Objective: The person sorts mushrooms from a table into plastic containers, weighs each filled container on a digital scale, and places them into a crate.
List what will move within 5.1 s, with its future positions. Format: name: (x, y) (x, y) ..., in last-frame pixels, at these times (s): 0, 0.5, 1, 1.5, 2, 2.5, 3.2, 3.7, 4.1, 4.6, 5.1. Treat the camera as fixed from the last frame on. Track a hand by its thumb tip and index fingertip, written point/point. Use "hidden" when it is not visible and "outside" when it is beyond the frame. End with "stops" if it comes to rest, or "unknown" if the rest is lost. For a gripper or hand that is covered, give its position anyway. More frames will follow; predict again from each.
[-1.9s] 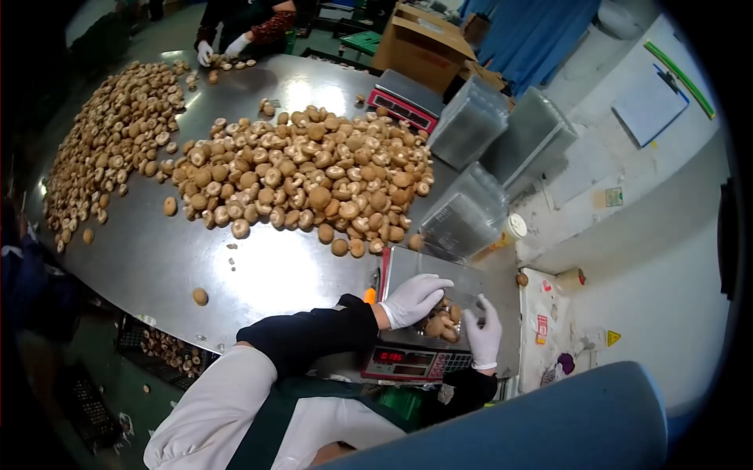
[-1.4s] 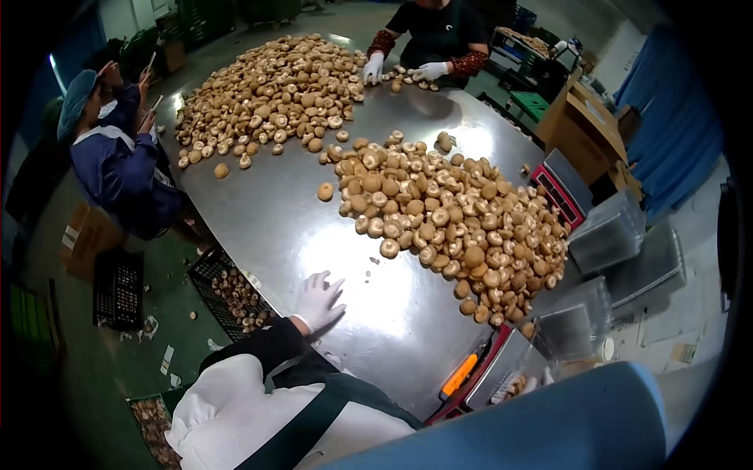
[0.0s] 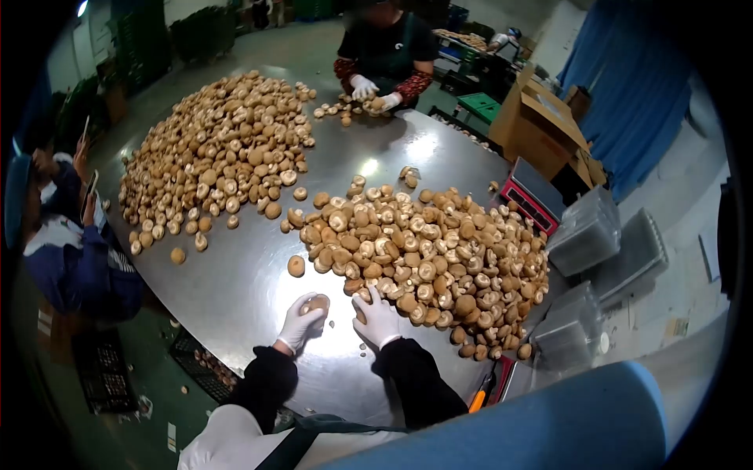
clear plastic clamshell container: (531, 414) (531, 414) (531, 414) (531, 414) (531, 414) (531, 414) (531, 414) (531, 414) (531, 414) (530, 420) (518, 429)
handful of brown mushrooms: (315, 307) (326, 339) (526, 417) (536, 411) (525, 413) (525, 413) (525, 413) (525, 413) (525, 413) hidden hidden
handful of brown mushrooms: (364, 303) (403, 351) (564, 424) (561, 420) (569, 440) (438, 407) hidden hidden hidden hidden hidden
left hand: (322, 309)/(320, 296) (331, 347)/(338, 333) (536, 437)/(554, 416) (544, 435)/(567, 412) (553, 390)/(559, 381) (406, 371)/(410, 375) (401, 341)/(394, 321) (450, 387)/(462, 391) (473, 371)/(475, 371) (508, 420)/(505, 418) (496, 424)/(498, 420)
right hand: (358, 320)/(356, 299) (390, 357)/(401, 339) (554, 427)/(567, 416) (567, 413)/(570, 406) (589, 424)/(587, 416) (453, 387)/(446, 388) (544, 416)/(555, 407) (465, 425)/(478, 405) (580, 417)/(582, 409) (573, 420)/(572, 409) (530, 460)/(532, 451)

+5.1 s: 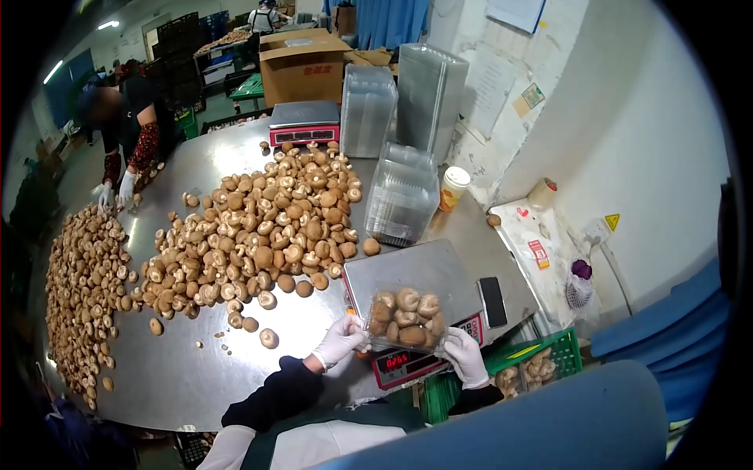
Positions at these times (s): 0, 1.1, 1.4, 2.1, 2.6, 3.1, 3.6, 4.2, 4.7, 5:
clear plastic clamshell container: (405, 320) (484, 393) (525, 466) hidden hidden hidden hidden hidden hidden hidden
clear plastic clamshell container: hidden hidden hidden (413, 198) (397, 197) (391, 204) (413, 288) stops
handful of brown mushrooms: hidden hidden hidden hidden hidden hidden hidden (162, 311) (169, 314) (171, 327)
left hand: (363, 333)/(362, 328) (409, 435)/(437, 392) (410, 398)/(425, 371) (366, 364)/(369, 343) (269, 370)/(266, 362) (277, 361)/(277, 352) (249, 337)/(242, 327) (164, 308)/(149, 303) (175, 315)/(160, 303) (167, 326)/(160, 317)
right hand: (445, 341)/(443, 330) (512, 404)/(505, 383) (546, 469)/(537, 465) (507, 308)/(516, 292) (394, 195)/(397, 196) (439, 223)/(445, 215) (370, 339)/(382, 318) (252, 342)/(247, 300) (229, 315)/(221, 304) (218, 312)/(213, 300)

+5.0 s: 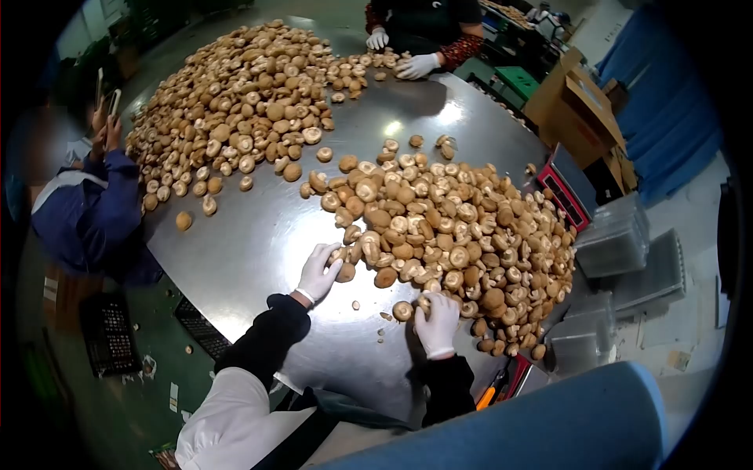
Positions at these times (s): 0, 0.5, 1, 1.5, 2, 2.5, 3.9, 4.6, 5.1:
round brown mushroom: (425, 304) (245, 390) hidden hidden hidden hidden hidden hidden hidden
handful of brown mushrooms: (341, 263) (300, 256) (351, 266) (373, 284) (368, 282) (407, 299) (544, 437) (530, 434) (530, 434)
left hand: (340, 261)/(338, 243) (304, 265)/(304, 249) (334, 274)/(336, 220) (368, 292)/(387, 262) (338, 298)/(341, 251) (388, 316)/(410, 266) (545, 444)/(556, 428) (379, 372)/(367, 347) (186, 327)/(176, 332)
right hand: (418, 308)/(424, 294) (272, 397)/(260, 387) (427, 353)/(466, 331) (385, 293)/(392, 269) (418, 349)/(459, 325) (403, 320)/(437, 282) (533, 447)/(563, 433) (563, 446)/(574, 437) (553, 434)/(567, 424)

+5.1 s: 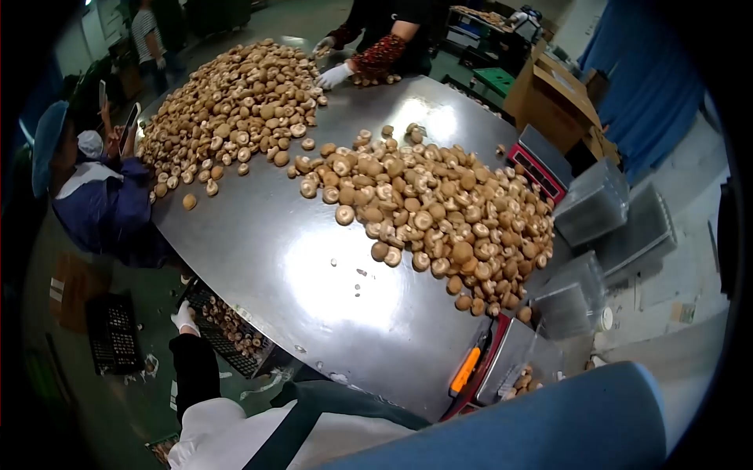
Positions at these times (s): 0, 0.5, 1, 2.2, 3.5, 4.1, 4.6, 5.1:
handful of brown mushrooms: hidden (364, 222) (361, 230) (530, 385) stops
round brown mushroom: (380, 250) (378, 248) (397, 269) (550, 391) (552, 388) (552, 388) (552, 388) hidden
left hand: (186, 300)/(176, 308) (357, 229)/(367, 212) (359, 241)/(359, 224) (518, 397)/(537, 379) (489, 380)/(498, 361) (431, 279)/(432, 289) (473, 371)/(478, 356) (461, 377)/(466, 369)
right hand: (546, 388)/(560, 375) (374, 254)/(392, 234) (388, 272)/(400, 260) (535, 401)/(559, 380) (535, 411)/(558, 399) (552, 425)/(566, 417) (556, 401)/(566, 392) (560, 407)/(562, 399)

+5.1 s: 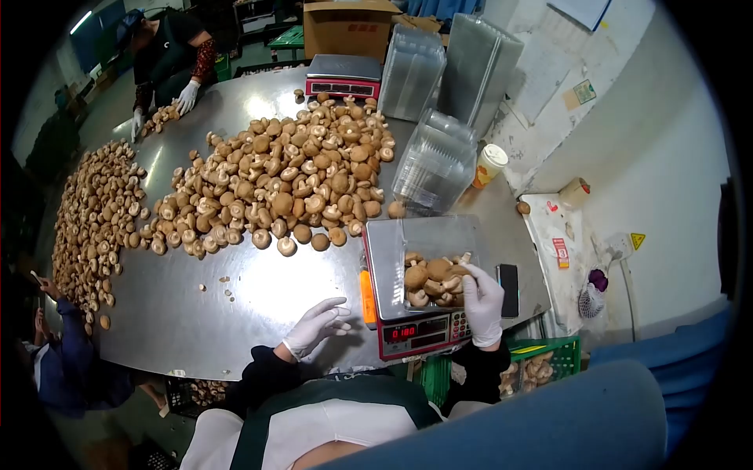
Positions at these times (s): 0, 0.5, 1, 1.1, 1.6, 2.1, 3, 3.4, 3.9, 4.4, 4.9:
clear plastic clamshell container: (437, 277) (437, 277) (438, 277) (436, 280) (418, 283) (390, 333) outside outside hidden hidden hidden
clear plastic clamshell container: hidden hidden hidden hidden hidden hidden hidden hidden (452, 169) (431, 168) (421, 173)
left hand: (335, 311)/(345, 300) (302, 304)/(312, 307) (402, 302)/(397, 294) (406, 300)/(401, 294) (386, 304)/(380, 300) (362, 321)/(370, 282) (370, 345)/(383, 325) (371, 332)/(382, 317) (327, 333)/(327, 315) (267, 348)/(261, 339) (274, 342)/(271, 333)
right hand: (466, 275)/(464, 265) (358, 366)/(350, 340) (480, 232)/(473, 225) (483, 247)/(484, 232) (461, 307)/(458, 300) (441, 325)/(442, 328) outside outside (503, 238)/(506, 227) (429, 165)/(431, 166) (480, 166)/(473, 166)

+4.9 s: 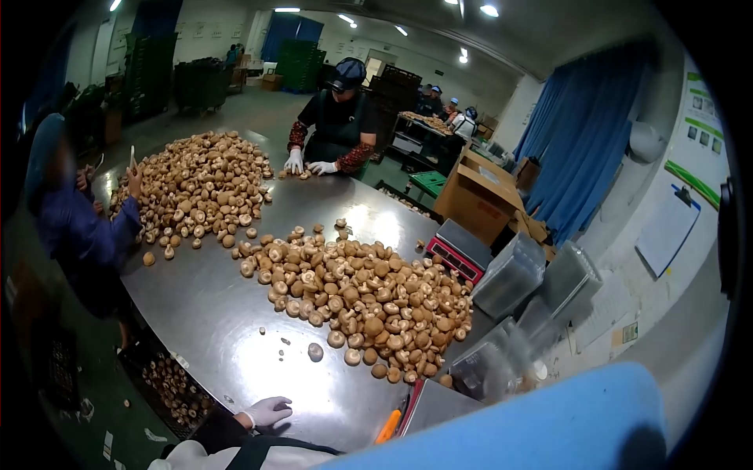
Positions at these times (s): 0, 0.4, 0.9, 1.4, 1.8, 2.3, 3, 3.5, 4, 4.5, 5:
clear plastic clamshell container: (492, 364) hidden hidden hidden hidden (456, 436) stops
left hand: (291, 412)/(290, 404) (301, 379)/(301, 364) (235, 251)/(230, 242) (267, 236)/(272, 230) (303, 271)/(312, 262) (325, 315)/(333, 297) (260, 295)/(264, 288) (286, 368)/(294, 345) (268, 414)/(270, 376) (281, 388)/(290, 369) (282, 393)/(288, 369)
right hand: (531, 375)/(526, 373) (452, 374)/(449, 370) (403, 344)/(405, 340) (413, 347)/(418, 343) (392, 347)/(404, 344) (333, 363)/(364, 356) (303, 401)/(331, 381) (292, 373)/(309, 353) (302, 400)/(323, 368) (293, 386)/(297, 359) (295, 388)/(296, 365)

